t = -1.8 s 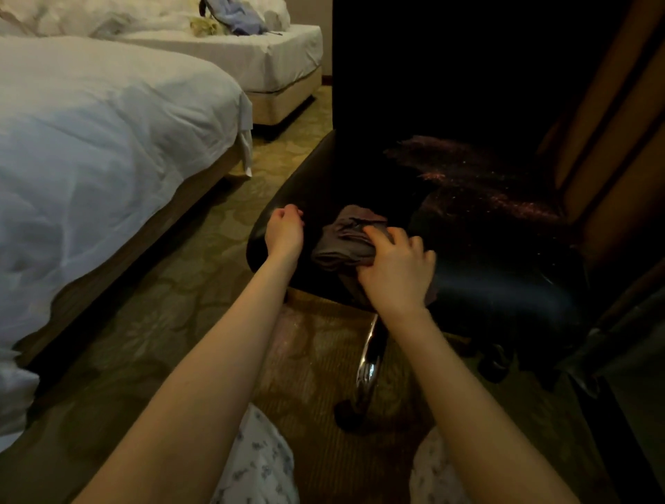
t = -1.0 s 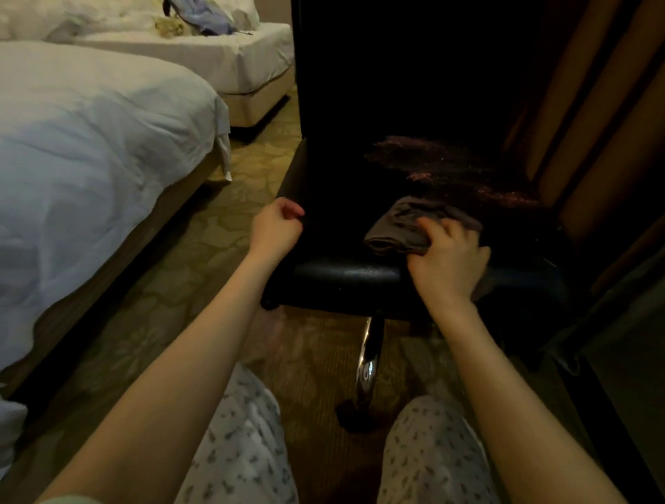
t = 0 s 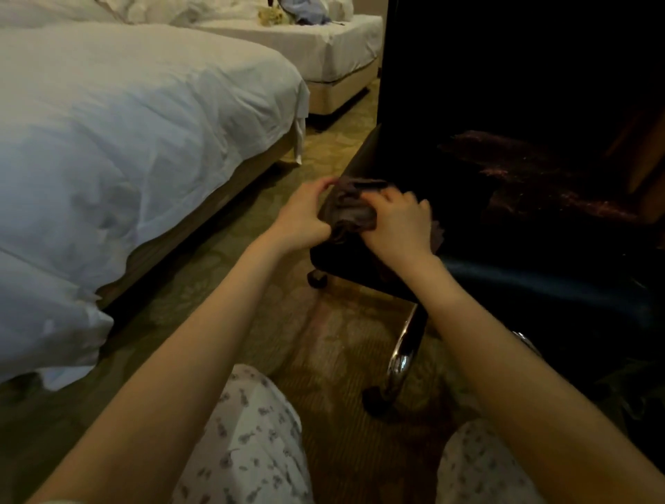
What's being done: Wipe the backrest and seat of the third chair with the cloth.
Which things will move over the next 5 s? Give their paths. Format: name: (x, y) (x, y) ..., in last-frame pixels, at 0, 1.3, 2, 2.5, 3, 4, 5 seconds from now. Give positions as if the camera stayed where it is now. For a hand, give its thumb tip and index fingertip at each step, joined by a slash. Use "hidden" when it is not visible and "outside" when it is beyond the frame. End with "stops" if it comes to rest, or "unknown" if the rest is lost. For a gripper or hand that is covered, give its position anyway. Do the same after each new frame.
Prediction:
reddish-brown cleaning cloth: (359, 208) (471, 272) (595, 286) (650, 266) (601, 257) (562, 193) (613, 197)
black leather swivel chair: (494, 197) (494, 197) (494, 197) (494, 197) (494, 197) (494, 197) (473, 197)
left hand: (342, 227)/(340, 176) (402, 254)/(405, 237) (507, 271)/(511, 255) (503, 266)/(503, 255) (440, 218)/(448, 207) (412, 211)/(417, 203) (403, 209)/(411, 207)
right hand: (363, 226)/(363, 193) (467, 296)/(486, 266) (590, 325)/(620, 288) (655, 284)/outside (598, 264)/(625, 244) (570, 209)/(589, 191) (627, 216)/(642, 207)

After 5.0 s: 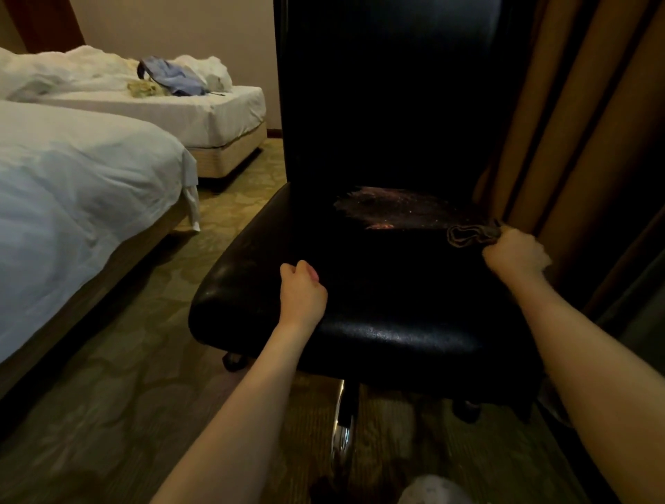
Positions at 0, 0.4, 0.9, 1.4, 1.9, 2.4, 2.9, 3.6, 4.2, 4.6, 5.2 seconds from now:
reddish-brown cleaning cloth: (478, 236) (473, 252) (493, 245) (344, 231) (440, 236) (332, 195) (428, 209) (394, 190) (430, 199) (440, 207) (530, 247)
black leather swivel chair: (369, 260) (367, 264) (371, 260) (359, 265) (359, 265) (361, 260) (360, 260) (358, 260) (361, 261) (356, 258) (345, 265)
left hand: (306, 280)/(313, 278) (290, 263)/(292, 261) (367, 264)/(354, 253) (349, 266)/(340, 254) (339, 261)/(333, 253) (330, 224)/(325, 211) (328, 221)/(324, 215) (346, 217)/(344, 210) (392, 210)/(387, 197) (416, 232)/(405, 219) (418, 230)/(407, 220)
right hand: (492, 251)/(500, 241) (477, 265)/(491, 252) (497, 252)/(508, 230) (345, 236)/(343, 216) (442, 250)/(454, 235) (336, 198)/(345, 188) (429, 220)/(444, 210) (398, 195)/(409, 186) (432, 206)/(444, 201) (451, 214)/(460, 208) (541, 250)/(555, 253)

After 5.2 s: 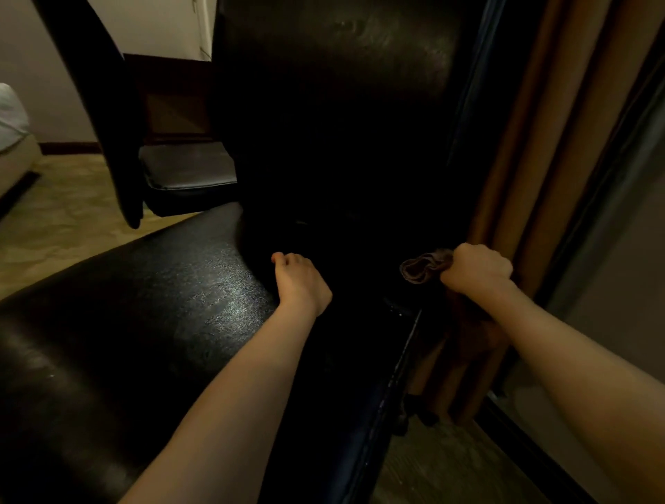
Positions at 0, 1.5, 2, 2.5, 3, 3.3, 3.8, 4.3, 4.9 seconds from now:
reddish-brown cleaning cloth: (434, 267) (350, 232) (280, 215) (340, 237) (377, 259) (371, 264) (419, 337) (466, 302) (392, 261)
left hand: (318, 272)/(299, 260) (299, 265)/(274, 230) (272, 262)/(247, 241) (273, 262)/(247, 246) (277, 262)/(256, 238) (295, 284)/(297, 254) (289, 283)/(291, 260) (350, 276)/(356, 284) (397, 240)/(338, 250)
right hand: (447, 269)/(455, 268) (362, 238)/(368, 230) (291, 222)/(297, 218) (348, 241)/(358, 235) (385, 269)/(394, 255) (380, 273)/(377, 254) (450, 320)/(405, 319) (474, 299)/(464, 286) (409, 200)/(389, 221)

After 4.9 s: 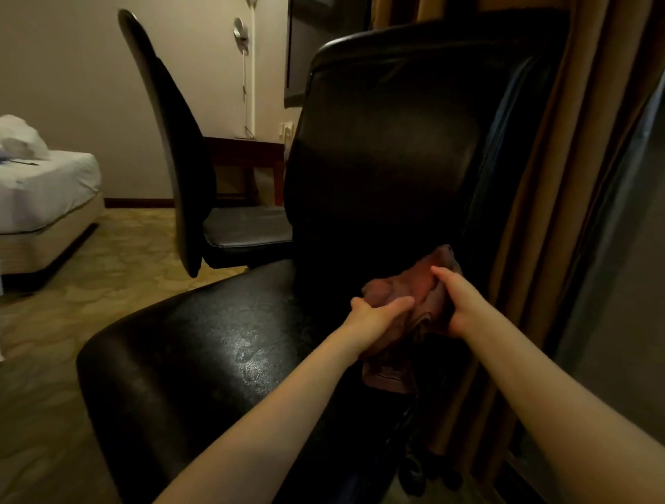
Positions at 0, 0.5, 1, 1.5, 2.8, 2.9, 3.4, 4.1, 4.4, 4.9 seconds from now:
reddish-brown cleaning cloth: (410, 312) (389, 291) (356, 285) (292, 230) (358, 281) (364, 290) (425, 349) (362, 279) (371, 297) (412, 325)
black leather swivel chair: (275, 369) (275, 369) (275, 369) (255, 344) (272, 350) (266, 351) (261, 357) (274, 356) (276, 357) (270, 355)
left hand: (414, 296)/(369, 301) (363, 261)/(362, 272) (335, 259)/(314, 266) (307, 304)/(295, 294) (313, 302)/(314, 286) (312, 304)/(313, 288) (315, 303)/(316, 288) (288, 319)/(283, 310) (284, 319)/(280, 312) (283, 320)/(280, 312)
right hand: (423, 267)/(408, 282) (409, 256)/(393, 253) (356, 272)/(346, 273) (296, 247)/(294, 228) (370, 290)/(353, 265) (378, 291)/(360, 266) (439, 359)/(426, 316) (374, 289)/(375, 290) (378, 309)/(383, 301) (440, 356)/(425, 325)

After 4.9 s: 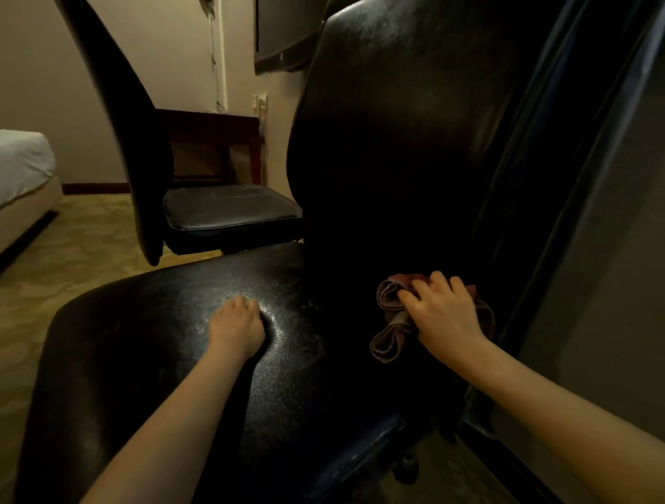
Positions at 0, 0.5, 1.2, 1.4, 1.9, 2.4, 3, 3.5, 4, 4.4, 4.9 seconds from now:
reddish-brown cleaning cloth: (403, 310) (423, 266) (327, 252) (301, 240) (177, 306) outside (229, 333) (557, 177) (552, 57) (546, 114) (539, 162)
black leather swivel chair: (244, 348) (235, 344) (259, 353) (256, 354) (256, 354) (256, 354) (256, 354) (256, 354) (256, 354) (259, 326) (231, 333)
left hand: (253, 310)/(250, 300) (254, 309)/(251, 302) (170, 297)/(175, 309) (166, 310)/(172, 322) (127, 320)/(137, 333) outside (194, 255)/(203, 277) (534, 97)/(548, 114) (499, 87)/(481, 60) (497, 216)/(450, 154) (457, 234)/(415, 196)
right hand: (435, 344)/(418, 309) (436, 259)/(428, 243) (336, 254)/(339, 249) (311, 249)/(316, 243) (184, 304)/(182, 306) outside (224, 341)/(213, 313) (542, 181)/(567, 173) (564, 84)/(558, 58) (544, 136)/(556, 103) (555, 160)/(565, 135)

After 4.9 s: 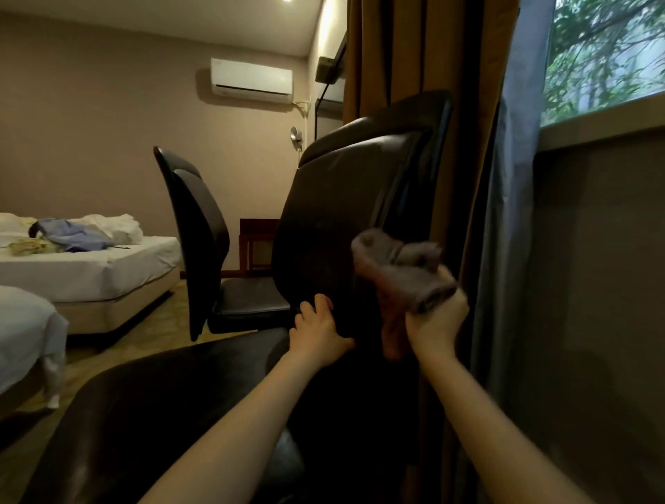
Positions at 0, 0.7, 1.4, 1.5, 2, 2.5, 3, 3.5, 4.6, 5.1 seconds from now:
reddish-brown cleaning cloth: (400, 279) (369, 361) (356, 370) (354, 365) (347, 387) (327, 399) (307, 446) outside outside outside
black leather swivel chair: (229, 410) (207, 434) (206, 425) (206, 427) (209, 427) (211, 424) (211, 415) (230, 418) (221, 435) (221, 435)
left hand: (356, 335)/(329, 300) (328, 472)/(311, 436) (330, 470)/(317, 425) (329, 469)/(318, 425) (328, 467)/(313, 445) (332, 457)/(314, 440) (302, 456)/(316, 411) outside outside outside/(360, 491)
right hand: (410, 278)/(421, 257) (371, 372)/(382, 352) (359, 388)/(354, 364) (361, 402)/(359, 367) (354, 405)/(350, 382) (337, 406)/(325, 405) (317, 449)/(307, 453) outside outside outside/(370, 485)

